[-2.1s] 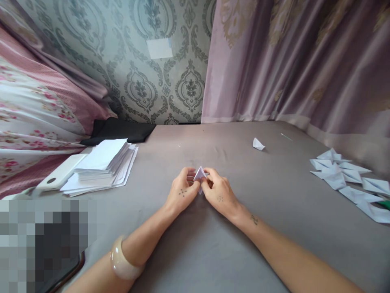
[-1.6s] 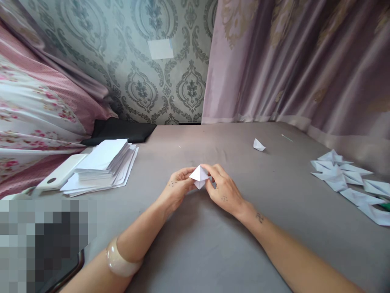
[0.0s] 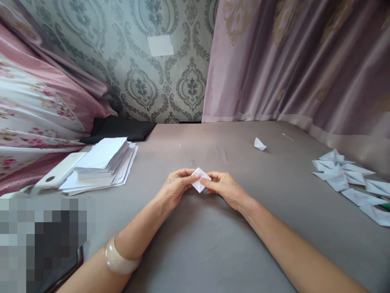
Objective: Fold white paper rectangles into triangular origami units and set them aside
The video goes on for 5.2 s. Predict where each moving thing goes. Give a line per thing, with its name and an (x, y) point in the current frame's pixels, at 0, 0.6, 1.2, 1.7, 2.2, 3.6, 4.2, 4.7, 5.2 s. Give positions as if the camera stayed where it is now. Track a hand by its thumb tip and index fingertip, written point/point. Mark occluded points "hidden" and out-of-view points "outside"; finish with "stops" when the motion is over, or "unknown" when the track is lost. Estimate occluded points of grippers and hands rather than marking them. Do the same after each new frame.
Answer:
left hand: (202, 175)/(200, 174) (200, 177)/(199, 178) (199, 179)/(198, 184) (195, 182)/(197, 177) (196, 185)/(202, 188) (194, 180)/(195, 184) stops
right hand: (200, 179)/(198, 178) (203, 179)/(202, 179) (205, 181)/(203, 179) (206, 182)/(200, 175) (205, 182)/(199, 180) (209, 180)/(207, 185) (209, 178)/(208, 184) stops

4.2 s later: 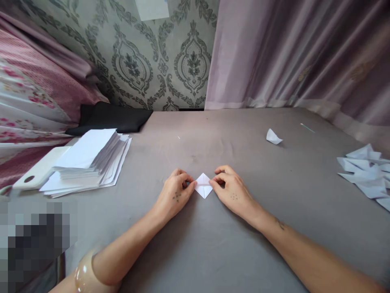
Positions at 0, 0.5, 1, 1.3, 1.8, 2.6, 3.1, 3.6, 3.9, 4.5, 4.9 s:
left hand: (195, 183)/(195, 186) (194, 181)/(195, 186) (195, 181)/(192, 188) (195, 181)/(191, 185) (197, 183)/(205, 182) (195, 184)/(206, 184) (182, 181)/(190, 178) (187, 196)/(194, 194) (188, 194)/(194, 193) (195, 185)/(196, 184) (196, 178)/(193, 169)
right hand: (213, 180)/(212, 187) (212, 181)/(213, 188) (211, 180)/(214, 189) (211, 180)/(214, 189) (214, 181)/(218, 189) (215, 183)/(203, 181) (208, 195)/(199, 189) (209, 197)/(201, 191) (208, 194)/(201, 192) (205, 183)/(200, 170) (203, 181)/(205, 179)

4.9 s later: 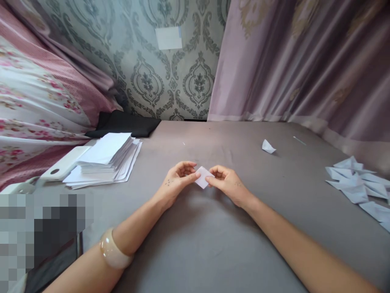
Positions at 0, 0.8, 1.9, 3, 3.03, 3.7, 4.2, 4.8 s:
left hand: (200, 175)/(197, 168) (199, 180)/(201, 180) (197, 181)/(196, 186) (197, 181)/(195, 183) (197, 181)/(196, 181) (198, 181)/(205, 181) stops
right hand: (206, 178)/(207, 177) (213, 179)/(208, 181) (210, 179)/(213, 186) (209, 179)/(213, 185) (209, 179)/(214, 186) (213, 181)/(219, 188) (212, 181)/(216, 186) (214, 187)/(201, 182)

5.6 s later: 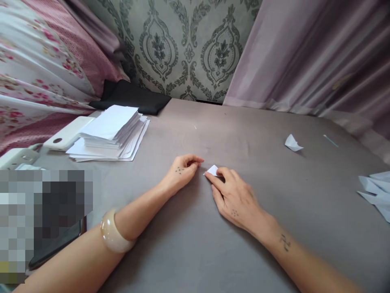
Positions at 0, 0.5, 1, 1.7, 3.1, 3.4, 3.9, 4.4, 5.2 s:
folded white origami paper: (212, 172) (212, 171) (215, 171) (216, 171) (222, 182) (217, 168) (216, 166) (217, 170) (224, 184)
left hand: (198, 164)/(204, 163) (201, 170)/(208, 171) (208, 182)/(215, 179) (211, 185)/(215, 184) (226, 179)/(221, 179) (216, 170)/(213, 166) (217, 173)/(213, 168) (218, 175)/(215, 171) (223, 181)/(215, 187)
right hand: (215, 186)/(207, 174) (219, 183)/(208, 174) (230, 184)/(213, 175) (230, 181)/(214, 171) (229, 170)/(222, 166) (238, 170)/(228, 164) (223, 181)/(217, 163) (223, 178)/(217, 174) (235, 186)/(226, 189)

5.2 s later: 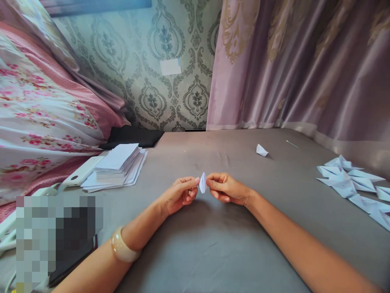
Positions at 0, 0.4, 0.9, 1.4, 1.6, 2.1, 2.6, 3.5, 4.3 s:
folded white origami paper: (202, 183) (203, 185) (200, 176) (199, 178) (199, 179) (200, 175) (205, 181) (201, 186) (200, 187)
left hand: (200, 180)/(197, 188) (202, 185)/(199, 191) (201, 182)/(197, 177) (201, 180)/(197, 171) (203, 182)/(200, 177) (195, 174)/(195, 174) (205, 187)/(205, 190) (200, 182)/(198, 186) (198, 191)/(202, 189)
right hand: (208, 182)/(206, 188) (208, 183)/(207, 188) (202, 180)/(206, 181) (200, 180)/(201, 178) (201, 181)/(201, 180) (202, 176)/(201, 175) (205, 173)/(205, 180) (203, 182)/(203, 190) (208, 190)/(199, 189)

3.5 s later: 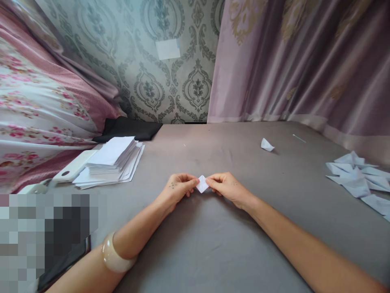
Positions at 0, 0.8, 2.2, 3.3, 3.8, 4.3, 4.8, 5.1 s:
folded white origami paper: (202, 184) (201, 184) (201, 184) (200, 177) (200, 178) (197, 174) (201, 178) (202, 179)
left hand: (202, 180)/(199, 184) (199, 190)/(203, 187) (198, 183)/(196, 186) (200, 172)/(199, 176) (201, 174)/(199, 179) (199, 177)/(197, 179) (197, 180)/(198, 181) (198, 184)/(198, 189)
right hand: (205, 180)/(204, 188) (210, 188)/(200, 186) (205, 181)/(207, 188) (201, 176)/(202, 179) (197, 182)/(201, 188) (206, 180)/(203, 168) (207, 179)/(205, 180) (209, 182)/(207, 186)

